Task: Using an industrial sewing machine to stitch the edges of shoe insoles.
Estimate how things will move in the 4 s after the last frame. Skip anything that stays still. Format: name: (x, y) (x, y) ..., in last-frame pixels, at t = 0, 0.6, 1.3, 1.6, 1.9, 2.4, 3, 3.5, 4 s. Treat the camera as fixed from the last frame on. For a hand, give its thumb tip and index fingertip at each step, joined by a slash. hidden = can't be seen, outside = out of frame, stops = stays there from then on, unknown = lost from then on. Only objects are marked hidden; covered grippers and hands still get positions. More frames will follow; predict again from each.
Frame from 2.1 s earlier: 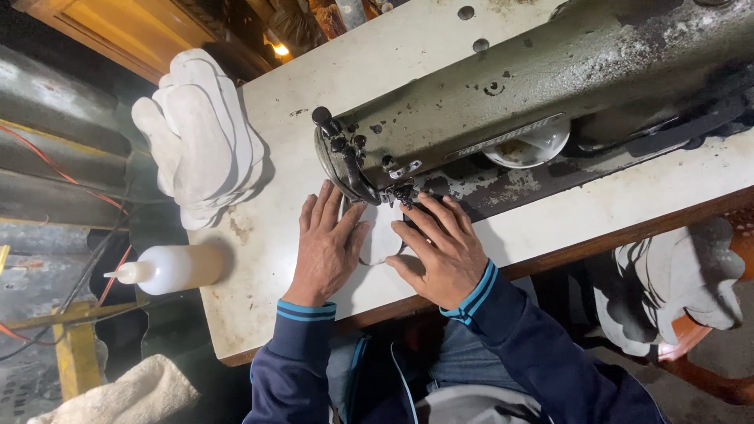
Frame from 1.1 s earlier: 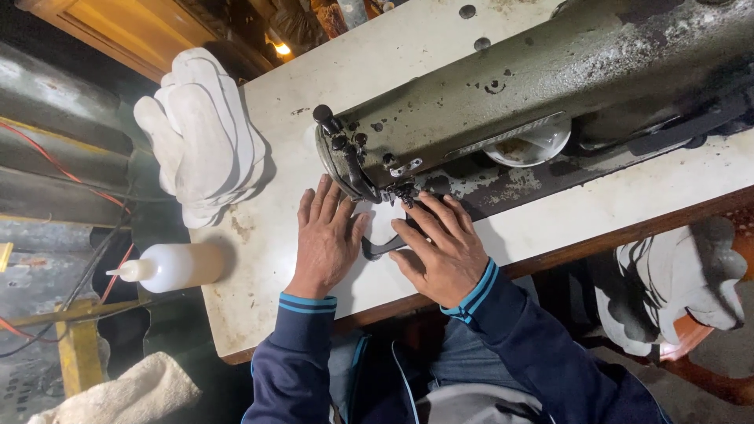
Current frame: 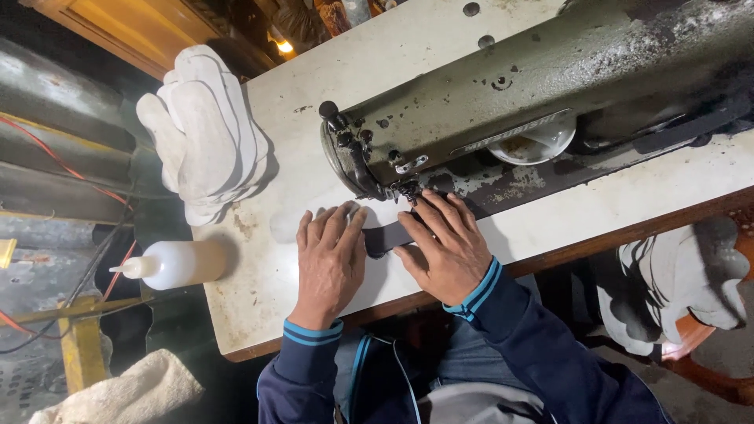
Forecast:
white shoe insole: (339, 217) (370, 240) (398, 249) (395, 241) (392, 232) (389, 225) (388, 219) (385, 213) (371, 205)
left hand: (361, 236)/(366, 212) (377, 266)/(386, 233) (408, 269)/(391, 235) (409, 266)/(388, 224) (407, 261)/(375, 213) (399, 256)/(373, 215) (394, 248)/(373, 210) (376, 223)/(366, 194) (365, 188)/(363, 159)
right hand: (397, 248)/(401, 217) (407, 238)/(402, 217) (416, 236)/(404, 217) (417, 234)/(402, 219) (414, 236)/(402, 220) (412, 238)/(401, 222) (409, 243)/(401, 224) (401, 254)/(398, 231) (392, 259)/(390, 231)

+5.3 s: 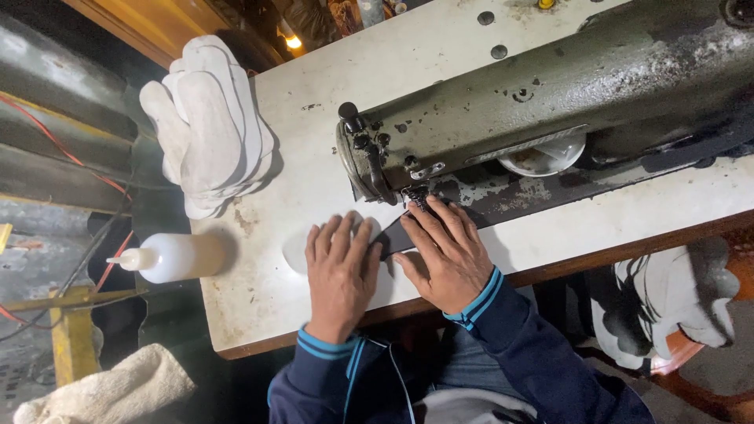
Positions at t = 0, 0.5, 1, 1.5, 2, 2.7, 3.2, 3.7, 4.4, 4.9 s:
white shoe insole: (344, 233) (394, 248) (399, 247) (398, 246) (395, 243) (391, 231) (387, 220) (381, 207) (363, 158) (338, 201)
left hand: (381, 246)/(373, 222) (418, 285)/(425, 255) (415, 285)/(421, 265) (413, 292)/(405, 263) (406, 287)/(405, 260) (393, 269)/(395, 249) (387, 260)/(390, 240) (378, 228)/(376, 220) (369, 201)/(373, 175) (372, 220)/(353, 196)
right hand: (398, 253)/(402, 221) (420, 243)/(404, 223) (422, 243)/(406, 225) (423, 244)/(407, 226) (422, 243)/(407, 226) (414, 244)/(408, 224) (406, 249)/(408, 228) (406, 247)/(407, 226) (399, 250)/(407, 215) (398, 252)/(408, 217)

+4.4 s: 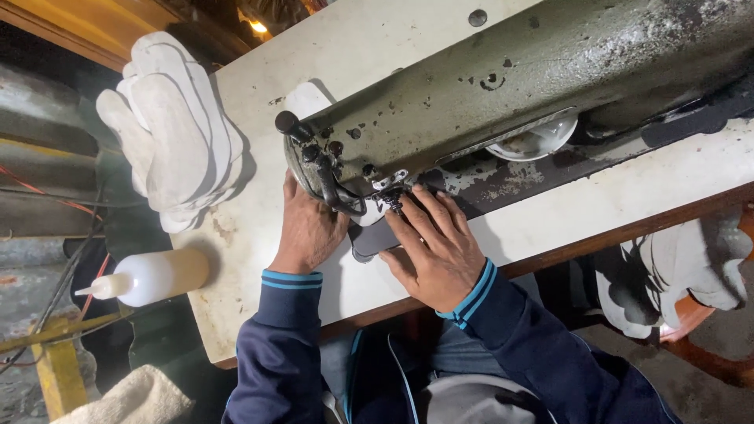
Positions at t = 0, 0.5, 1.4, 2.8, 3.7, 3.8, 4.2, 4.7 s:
white shoe insole: (336, 155) (314, 205) (390, 267) (385, 243) (382, 226) (382, 224) (379, 218) (371, 206)
left hand: (350, 199)/(352, 170) (353, 220)/(331, 196) (399, 291)/(388, 263) (416, 285)/(405, 252) (395, 265)/(385, 241) (392, 259)/(382, 235) (377, 246)/(367, 224) (363, 232)/(360, 205)
right hand: (383, 253)/(389, 215) (381, 255)/(389, 217) (400, 243)/(391, 220) (411, 239)/(397, 218) (414, 238)/(396, 220) (412, 238)/(396, 220) (401, 245)/(395, 229) (388, 257)/(387, 234)

